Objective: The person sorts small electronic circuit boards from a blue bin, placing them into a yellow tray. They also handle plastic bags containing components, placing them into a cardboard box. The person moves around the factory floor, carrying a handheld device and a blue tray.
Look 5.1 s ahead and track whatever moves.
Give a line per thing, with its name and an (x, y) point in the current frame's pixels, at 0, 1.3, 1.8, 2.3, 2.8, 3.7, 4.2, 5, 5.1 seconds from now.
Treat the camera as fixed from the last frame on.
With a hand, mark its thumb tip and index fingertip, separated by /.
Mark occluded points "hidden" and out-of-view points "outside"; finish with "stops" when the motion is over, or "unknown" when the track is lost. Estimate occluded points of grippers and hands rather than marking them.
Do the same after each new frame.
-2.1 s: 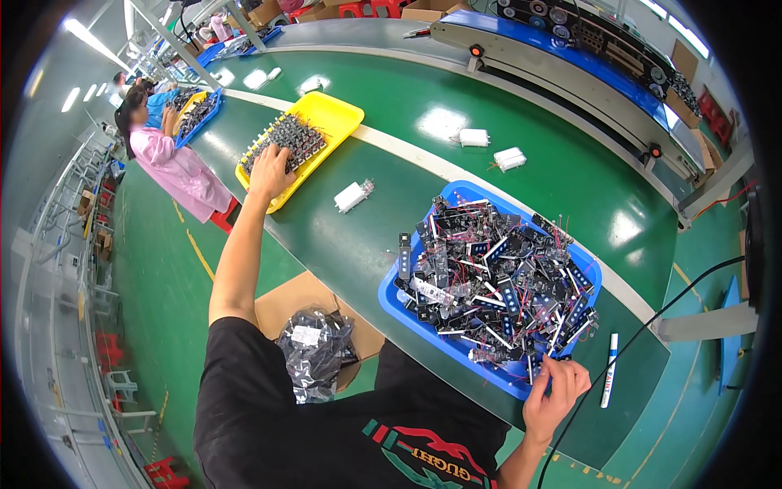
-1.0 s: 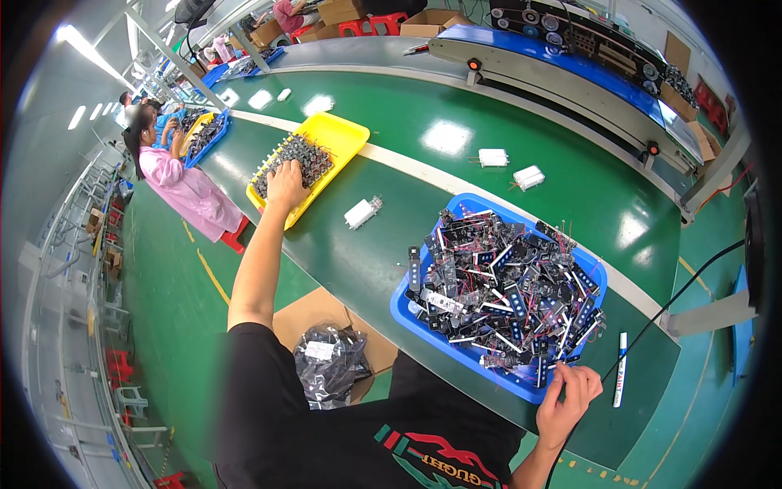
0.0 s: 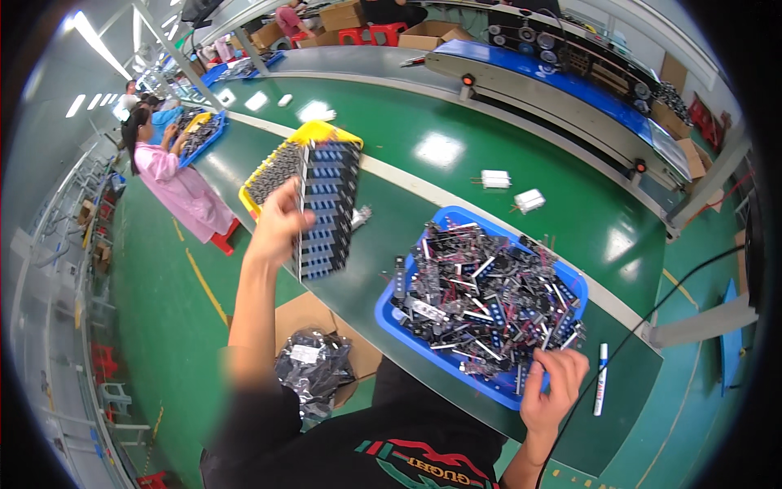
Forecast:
black circuit board panel: (326, 209) (505, 373) (503, 379) (492, 378) (489, 375) (491, 353) (434, 345) (434, 338) (441, 341)
left hand: (318, 217)/(323, 183) (510, 372)/(515, 336) (503, 377)/(517, 337) (507, 360)/(507, 333) (505, 370)/(506, 337) (493, 348)/(495, 304) (429, 334)/(437, 289) (431, 326)/(432, 286) (439, 331)/(440, 286)
right hand: (537, 367)/(542, 354) (535, 329)/(534, 321) (539, 321)/(528, 326) (522, 339)/(525, 319) (513, 350)/(524, 328) (522, 321)/(535, 305) (545, 289)/(557, 269) (524, 327)/(526, 273) (534, 330)/(542, 277)

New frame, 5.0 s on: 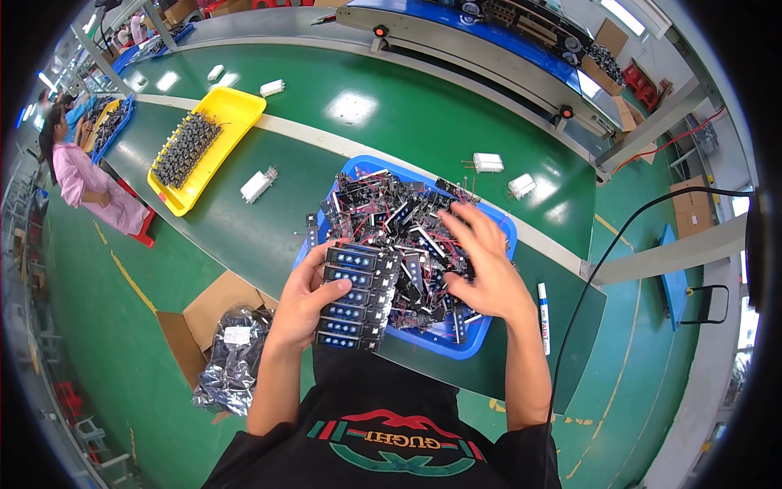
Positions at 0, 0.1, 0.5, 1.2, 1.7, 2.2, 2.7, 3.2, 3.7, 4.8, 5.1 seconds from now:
black circuit board panel: (357, 297) (364, 299) (413, 324) (441, 316) (434, 311) (437, 306) (449, 290) (440, 285) (441, 284) (459, 286) (464, 287)
left hand: (351, 284)/(347, 242) (360, 289)/(355, 240) (409, 341)/(406, 265) (423, 334)/(422, 304) (427, 327)/(423, 291) (427, 314)/(423, 287) (412, 305)/(398, 251) (430, 285)/(410, 249) (428, 286)/(412, 244) (434, 296)/(426, 234) (433, 298)/(424, 240)
right hand: (453, 275)/(448, 218) (464, 277)/(465, 220) (425, 324)/(430, 302) (471, 295)/(458, 290) (456, 304)/(460, 279) (459, 291)/(465, 273) (486, 284)/(491, 259) (443, 293)/(470, 269) (458, 292)/(471, 257) (454, 303)/(480, 261) (446, 305)/(468, 264)

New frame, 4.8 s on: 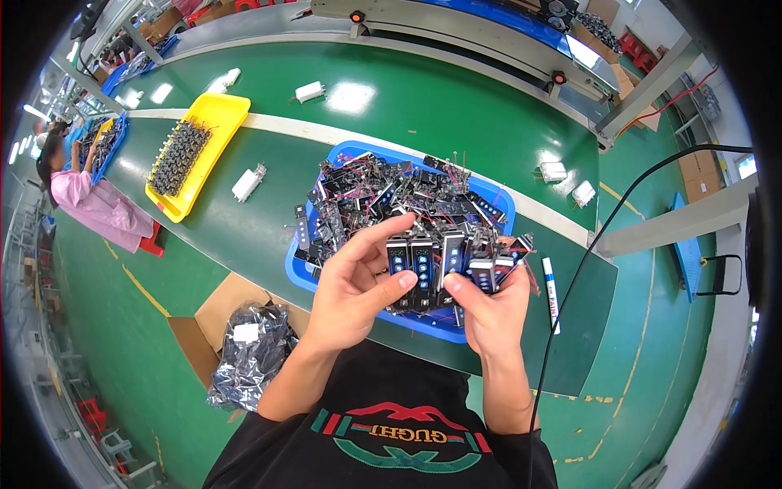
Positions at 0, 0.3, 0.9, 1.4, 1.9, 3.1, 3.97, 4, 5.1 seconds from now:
black circuit board panel: (446, 265) (451, 266) (454, 270) (441, 212) (391, 181) hidden hidden hidden hidden
left hand: (418, 277)/(405, 213) (418, 280)/(404, 219) (412, 276)/(411, 218) (391, 216)/(393, 174) (364, 186)/(366, 168) (405, 243)/(405, 184) (412, 273)/(410, 222) (417, 274)/(420, 224) (282, 265)/(281, 254)
right hand: (442, 284)/(469, 236) (433, 286)/(455, 241) (445, 289)/(461, 237) (437, 226)/(456, 182) (399, 205)/(416, 168) (504, 229)/(511, 189) (483, 248)/(493, 224) (482, 239)/(493, 211) (490, 315)/(489, 309)

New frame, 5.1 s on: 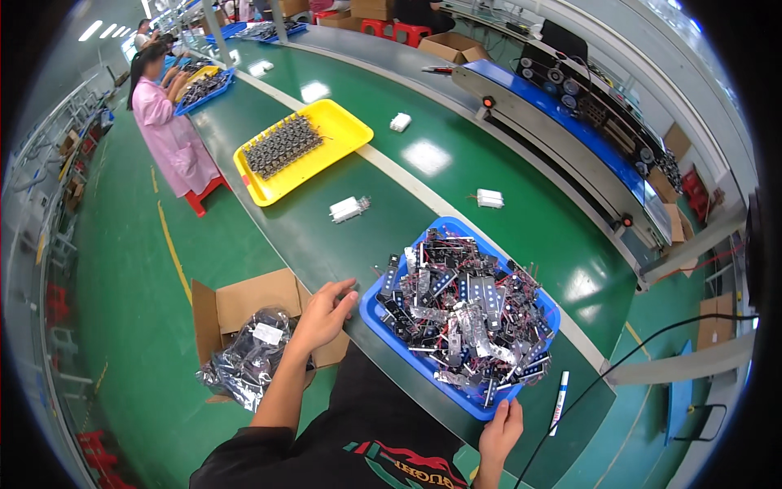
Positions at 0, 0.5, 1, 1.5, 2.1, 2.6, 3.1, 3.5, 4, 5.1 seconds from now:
blue tray full of circuit boards: (462, 317) (433, 280) (399, 237) (389, 225) (386, 218) stops
left hand: (354, 296)/(353, 285) (337, 254)/(338, 242) (254, 293)/(256, 280) (303, 302)/(301, 284) (376, 343)/(392, 336) (401, 368)/(422, 338) (661, 422)/(704, 381) unknown
right hand: (505, 405)/(504, 400) (476, 361)/(477, 361) (449, 309)/(451, 314) (420, 299)/(429, 304) (437, 409)/(434, 402) (441, 449)/(437, 440) (681, 435)/(686, 421) unknown

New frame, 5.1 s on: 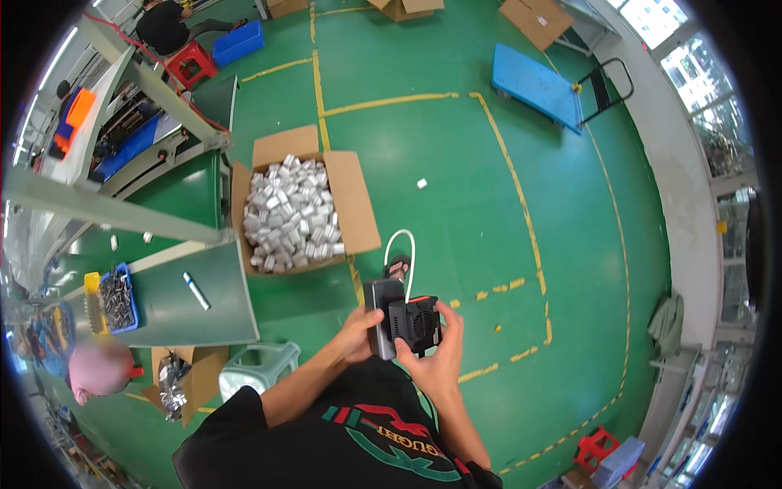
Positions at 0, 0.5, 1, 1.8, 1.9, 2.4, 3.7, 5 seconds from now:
dark gray power bank: (382, 315) (365, 80) (253, 28) (139, 66) (129, 76) (98, 106) (47, 193) (40, 192)
black device with fan and cable: (417, 324) (390, 72) (257, 23) (140, 67) (129, 78) (98, 109) (48, 196) (40, 192)
left hand: (381, 309)/(395, 296) (365, 73)/(378, 74) (249, 24)/(253, 28) (133, 66)/(136, 72) (123, 78)/(127, 82) (92, 110)/(95, 113) (45, 197)/(48, 198) (38, 189)/(40, 195)
right hand: (399, 341)/(439, 302) (382, 79)/(391, 44) (322, 12)/(320, 14) (264, 37)/(269, 38) (249, 41)/(254, 41) (123, 76)/(119, 80) (67, 174)/(68, 175) (42, 253)/(44, 256)

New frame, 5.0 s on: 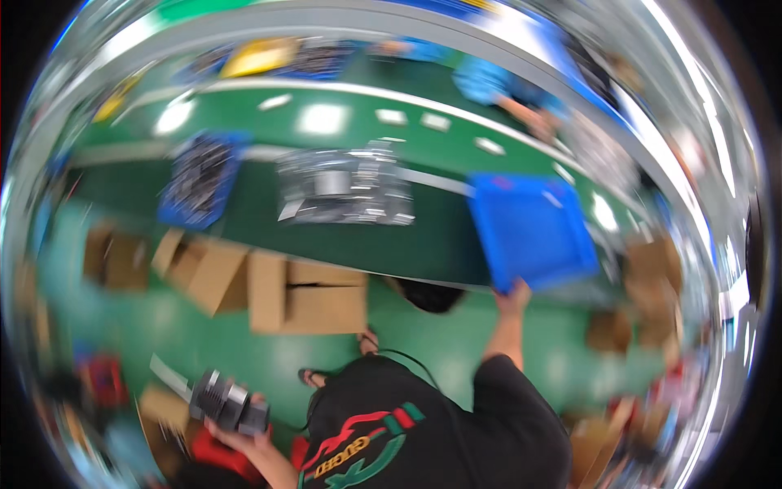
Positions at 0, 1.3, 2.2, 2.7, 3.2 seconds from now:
dark gray power bank: (232, 408) (253, 397) (152, 426) (100, 425) (64, 392)
black device with fan and cable: (220, 399) (240, 382) (149, 413) (93, 412) (60, 384)
empty blue tray: (532, 230) (586, 254) (346, 293) (80, 265) (63, 324)
left hand: (204, 413)/(211, 380) (217, 395)/(228, 370) (136, 426)/(142, 400) (91, 429)/(94, 409) (60, 397)/(62, 382)
right hand: (517, 278)/(514, 273) (582, 338)/(603, 310) (396, 392)/(391, 368) (141, 293)/(143, 282) (78, 295)/(84, 298)

